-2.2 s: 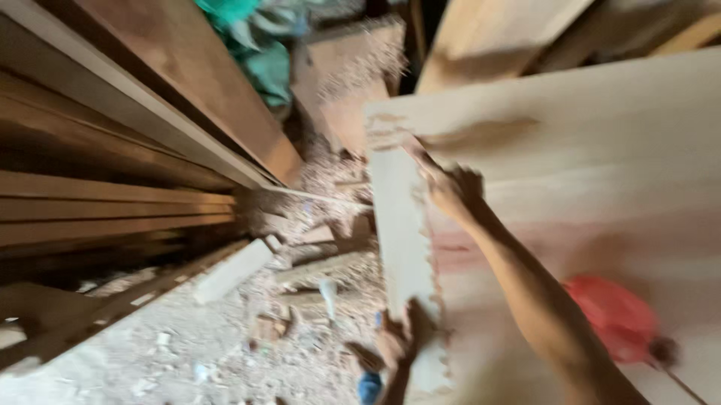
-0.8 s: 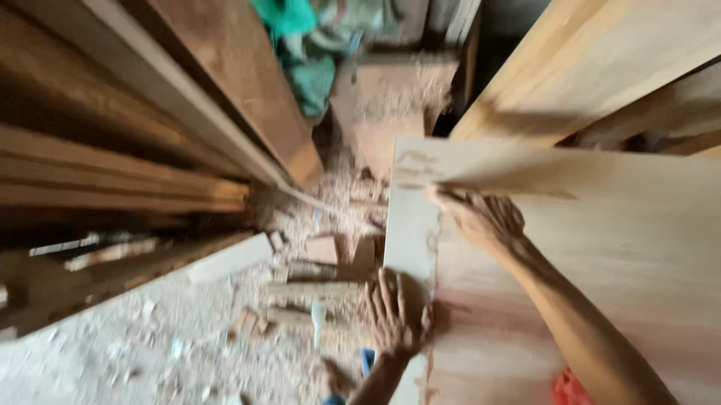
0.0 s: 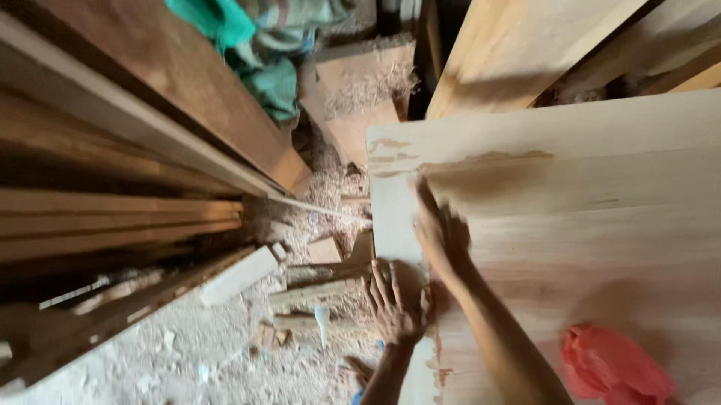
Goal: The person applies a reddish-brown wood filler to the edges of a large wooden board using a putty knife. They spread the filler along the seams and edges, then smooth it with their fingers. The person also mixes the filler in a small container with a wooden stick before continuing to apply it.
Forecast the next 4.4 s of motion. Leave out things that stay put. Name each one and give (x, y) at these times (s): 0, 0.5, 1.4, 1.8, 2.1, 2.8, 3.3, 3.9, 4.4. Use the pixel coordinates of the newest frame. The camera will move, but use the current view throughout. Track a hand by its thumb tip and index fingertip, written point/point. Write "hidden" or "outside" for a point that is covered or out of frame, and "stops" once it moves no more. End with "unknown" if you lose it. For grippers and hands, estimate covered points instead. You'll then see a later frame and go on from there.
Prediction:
putty knife with blue handle: (428, 200) (438, 182) (464, 181) (470, 168) (474, 165) (485, 178) (464, 160) (454, 162) (525, 257)
left hand: (424, 288)/(388, 262) (423, 284)/(388, 258) (482, 183)/(472, 177) (485, 163)/(479, 159) (481, 158)/(480, 152) (491, 162)/(486, 163) (471, 149)/(471, 147) (455, 151)/(451, 154) (392, 164)/(377, 144)
right hand: (427, 206)/(421, 172) (443, 197)/(426, 174) (480, 184)/(483, 171) (496, 165)/(500, 155) (569, 99)/(557, 108) (621, 91)/(603, 105) (523, 101)/(512, 105) (487, 159)/(487, 150) (530, 292)/(542, 277)

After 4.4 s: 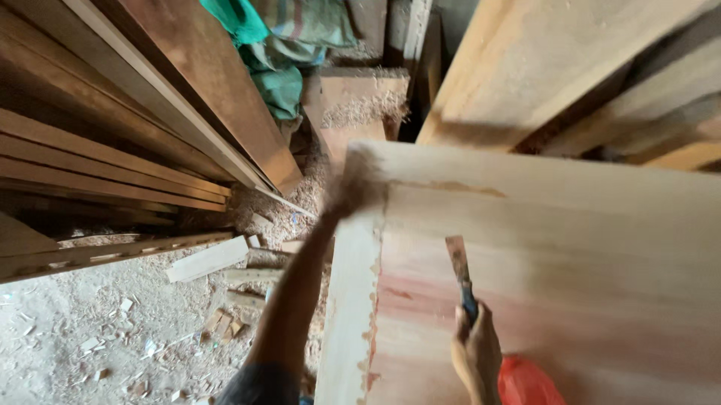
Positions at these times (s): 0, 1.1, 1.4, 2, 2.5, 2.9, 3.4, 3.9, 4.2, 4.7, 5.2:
putty knife with blue handle: (464, 281) outside outside outside outside outside (409, 404) outside outside outside outside
left hand: (366, 175)/(356, 155) (386, 400)/(381, 361) outside/(375, 399) outside/(355, 403) outside outside outside outside outside outside outside
right hand: (461, 313)/(475, 303) outside outside outside outside outside/(382, 392) outside outside outside outside outside

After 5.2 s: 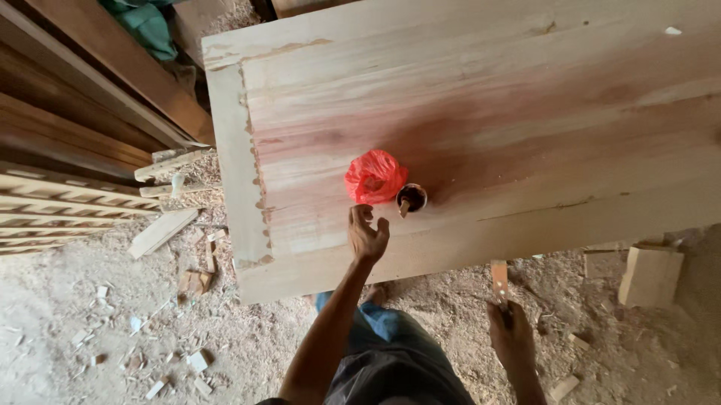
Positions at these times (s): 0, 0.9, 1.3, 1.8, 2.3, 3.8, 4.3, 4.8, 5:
putty knife with blue handle: (502, 298) (472, 242) (410, 204) (444, 208) (457, 203) (383, 234) hidden hidden hidden
red plastic bag: (375, 177) (398, 107) (393, 114) stops
small cup of wood filler: (411, 199) (411, 199) (411, 197) (401, 202) (374, 207) (370, 230) (370, 219) (363, 224) (375, 232)
wooden mixing stick: (404, 208) (404, 208) (410, 209) (418, 209) (410, 197) (391, 183) (399, 177) (400, 183) (393, 177)
left hand: (382, 217)/(369, 207) (382, 154)/(382, 123) (415, 215)/(409, 183) (411, 216)/(398, 183) (390, 216)/(371, 192) (387, 251)/(369, 211) (396, 228)/(353, 191) (393, 226)/(337, 191) (400, 245)/(365, 206)
right hand: (490, 307)/(494, 313) (458, 250)/(458, 255) (394, 214)/(409, 200) (421, 209)/(425, 205) (451, 206)/(450, 198) (374, 170)/(399, 189) (381, 171)/(404, 194) (380, 171)/(400, 195) (371, 177)/(401, 190)

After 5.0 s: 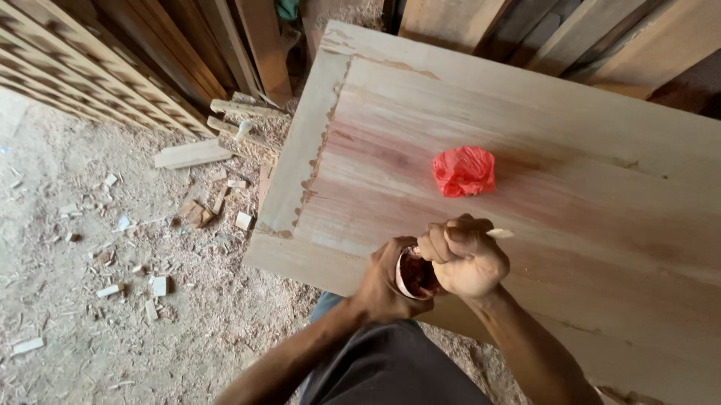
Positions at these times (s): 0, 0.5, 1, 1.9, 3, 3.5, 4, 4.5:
putty knife with blue handle: hidden hidden hidden (446, 241) (431, 256) (411, 257) (413, 257) (403, 242)
small cup of wood filler: (417, 273) (427, 266) (417, 254) (404, 287) (381, 228) stops
wooden mixing stick: (467, 241) (482, 239) (479, 244) (464, 272) (398, 202) (391, 212) (392, 210) (386, 212)
left hand: (434, 297)/(420, 247) (448, 283)/(424, 235) (436, 285)/(415, 220) (409, 329)/(428, 272) (394, 243)/(383, 214) (388, 244)/(381, 209) stops
right hand: (457, 235)/(471, 257) (478, 233)/(486, 256) (466, 230)/(477, 258) (416, 276)/(438, 301) (419, 267)/(436, 263) (418, 268)/(419, 259) (413, 267)/(419, 254) (399, 244)/(403, 239)

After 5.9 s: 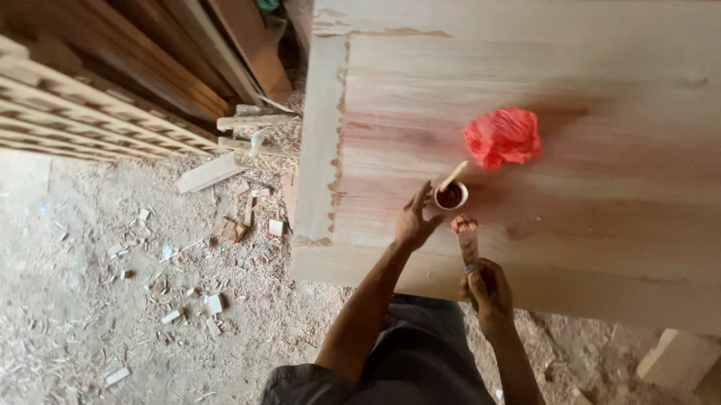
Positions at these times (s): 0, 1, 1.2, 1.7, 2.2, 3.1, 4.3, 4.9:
putty knife with blue handle: (470, 259) (329, 251) (323, 246) (317, 247) (306, 247) (294, 249) (325, 239) (354, 209)
left hand: (443, 217)/(429, 184) (301, 254)/(310, 263) (302, 257)/(312, 263) (298, 258)/(308, 264) (296, 258)/(311, 264) (292, 254)/(304, 259) stops
right hand: (471, 275)/(469, 263) (346, 274)/(332, 253) (324, 258)/(326, 239) (305, 260)/(312, 241) (295, 273)/(306, 249) (300, 251)/(283, 236) (329, 243)/(330, 230) (343, 214)/(342, 203)

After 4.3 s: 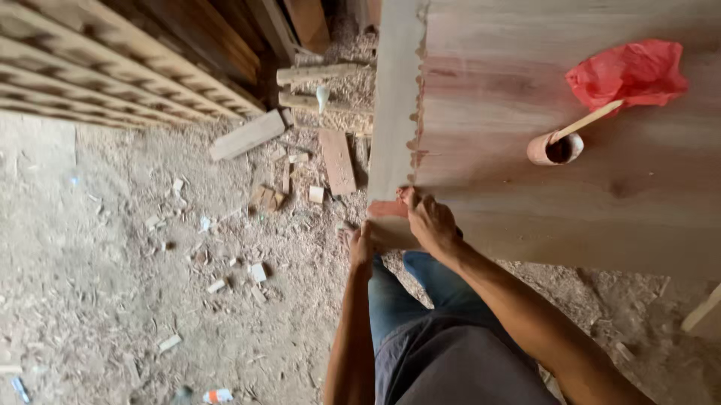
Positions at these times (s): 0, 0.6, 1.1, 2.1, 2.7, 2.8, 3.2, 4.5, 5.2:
putty knife with blue handle: (412, 200) (442, 167) (415, 135) (416, 211) (453, 95) (453, 55) outside outside outside
left hand: (365, 220)/(374, 223) (363, 223)/(373, 223) (365, 225)/(372, 227) (366, 222)/(372, 228) (365, 223)/(374, 230) (366, 213)/(372, 225) (368, 205)/(375, 209) (406, 144)/(407, 140) (372, 121)/(369, 107)
right hand: (418, 205)/(417, 191) (431, 173)/(427, 160) (411, 136)/(409, 137) (403, 208)/(412, 213) (442, 89)/(440, 97) (444, 53)/(447, 57) outside outside outside

